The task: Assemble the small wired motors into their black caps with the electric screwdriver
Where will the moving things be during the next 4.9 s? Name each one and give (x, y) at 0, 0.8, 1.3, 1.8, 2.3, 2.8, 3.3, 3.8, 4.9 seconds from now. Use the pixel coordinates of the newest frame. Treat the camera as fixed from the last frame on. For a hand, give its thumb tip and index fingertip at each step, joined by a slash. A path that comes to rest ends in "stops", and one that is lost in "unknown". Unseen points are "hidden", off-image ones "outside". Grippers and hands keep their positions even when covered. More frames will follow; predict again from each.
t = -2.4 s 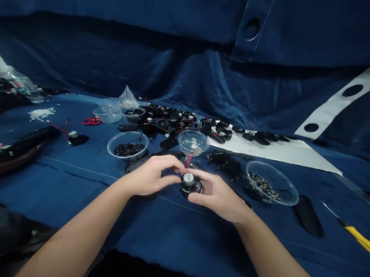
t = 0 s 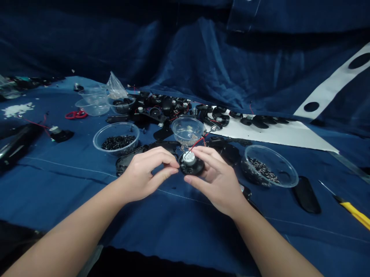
small wired motor in black cap: (190, 162) (188, 165) (187, 167) (186, 166) (187, 167) (188, 167) (189, 167) (189, 169) (192, 170)
left hand: (175, 169)/(178, 170) (174, 170)/(182, 170) (176, 171)/(184, 175) (176, 171)/(183, 174) (176, 172)/(182, 175) (179, 174)/(187, 177) (183, 175)/(186, 177) (181, 178)/(186, 180) (179, 180)/(185, 183)
right hand: (186, 179)/(188, 150) (183, 182)/(184, 153) (182, 184)/(181, 156) (183, 184)/(181, 156) (183, 184)/(182, 157) (184, 186)/(183, 156) (184, 184)/(184, 157) (185, 186)/(185, 158) (185, 188)/(186, 160)

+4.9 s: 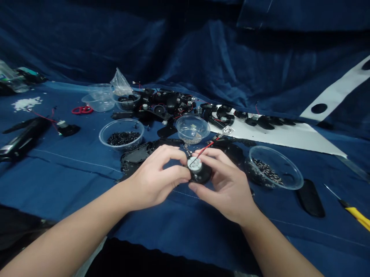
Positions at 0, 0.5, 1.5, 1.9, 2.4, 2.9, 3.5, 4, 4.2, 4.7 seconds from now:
small wired motor in black cap: (197, 168) (195, 165) (204, 169) (202, 168) (201, 170) (203, 169) (201, 168) (203, 166) (197, 164) (188, 168)
left hand: (184, 177)/(190, 179) (175, 165)/(182, 165) (186, 168)/(186, 165) (191, 170)/(192, 169) (196, 173)/(189, 166) (194, 169)/(191, 168) (192, 170)/(189, 167) (189, 166)/(189, 169) (180, 158)/(181, 155) (181, 157)/(181, 152)
right hand: (190, 185)/(192, 157) (188, 184)/(191, 157) (188, 179)/(205, 163) (188, 178)/(202, 164) (189, 174)/(202, 164) (189, 175)/(204, 164) (191, 172)/(201, 163) (189, 173)/(202, 161) (185, 178)/(193, 156) (185, 180)/(184, 157)

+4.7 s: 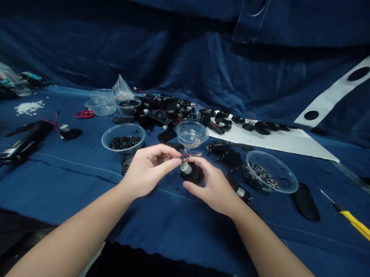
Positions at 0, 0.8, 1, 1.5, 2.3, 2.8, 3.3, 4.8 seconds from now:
small wired motor in black cap: (188, 172) (202, 157) (201, 157) (204, 159) (204, 155) (203, 158) (200, 160) (195, 178)
left hand: (182, 160)/(182, 156) (180, 174)/(188, 172) (169, 158)/(171, 143) (177, 164)/(180, 153) (192, 167)/(186, 153) (188, 167)/(183, 159) (186, 169)/(187, 170) (189, 180)/(189, 185)
right hand: (185, 183)/(184, 161) (195, 166)/(202, 144) (195, 166)/(200, 146) (198, 166)/(205, 144) (194, 163)/(207, 140) (200, 168)/(202, 142) (197, 172)/(200, 144) (187, 187)/(186, 167)

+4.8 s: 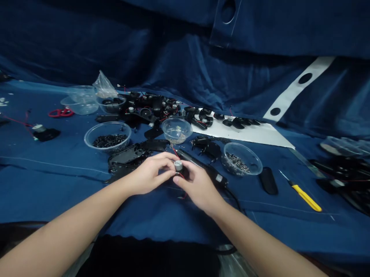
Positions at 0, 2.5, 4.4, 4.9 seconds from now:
small wired motor in black cap: (180, 168) (185, 181) stops
black corded electric screwdriver: (213, 174) (238, 146) outside (276, 158)
right hand: (173, 178)/(172, 161) (237, 143)/(238, 139) outside/(348, 167) (341, 148)/(278, 140)

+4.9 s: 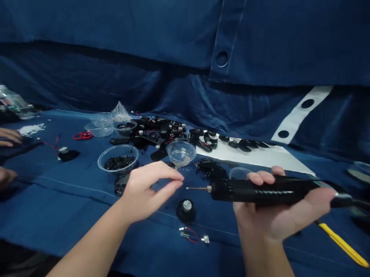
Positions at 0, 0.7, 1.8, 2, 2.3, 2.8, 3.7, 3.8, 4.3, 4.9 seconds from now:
small wired motor in black cap: (186, 209) (186, 209) (186, 209) (186, 209) (186, 209) (186, 209) (195, 212) stops
black corded electric screwdriver: (275, 191) (272, 193) (286, 231) (292, 251) (291, 263) (289, 267) (297, 258) (300, 260) (296, 253) (289, 249)
left hand: (179, 180)/(185, 177) (185, 189)/(192, 185) (191, 208)/(200, 202) (172, 228)/(177, 225) (179, 234)/(181, 232) (182, 224)/(185, 226) (191, 215)/(192, 220) (191, 217)/(193, 222) stops
right hand: (339, 185)/(277, 170) (339, 194)/(278, 175) (351, 239)/(291, 213) (352, 261)/(293, 229) (344, 274)/(289, 241) (331, 269)/(286, 243) (333, 257)/(291, 231) (337, 263)/(292, 234) (309, 247)/(281, 225) (294, 241)/(275, 222)

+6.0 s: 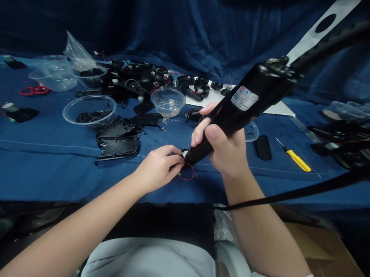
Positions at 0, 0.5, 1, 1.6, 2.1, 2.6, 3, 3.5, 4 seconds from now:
black corded electric screwdriver: (237, 110) (239, 109) (236, 108) (240, 106) (236, 104) (236, 107) (234, 105) (232, 106) (229, 109)
right hand: (206, 126)/(203, 113) (204, 126)/(202, 113) (203, 123)/(201, 112) (209, 115)/(204, 110) (206, 111)/(204, 110) (202, 126)/(201, 115) (201, 118)/(201, 113) (200, 120)/(199, 118) (200, 135)/(195, 116)

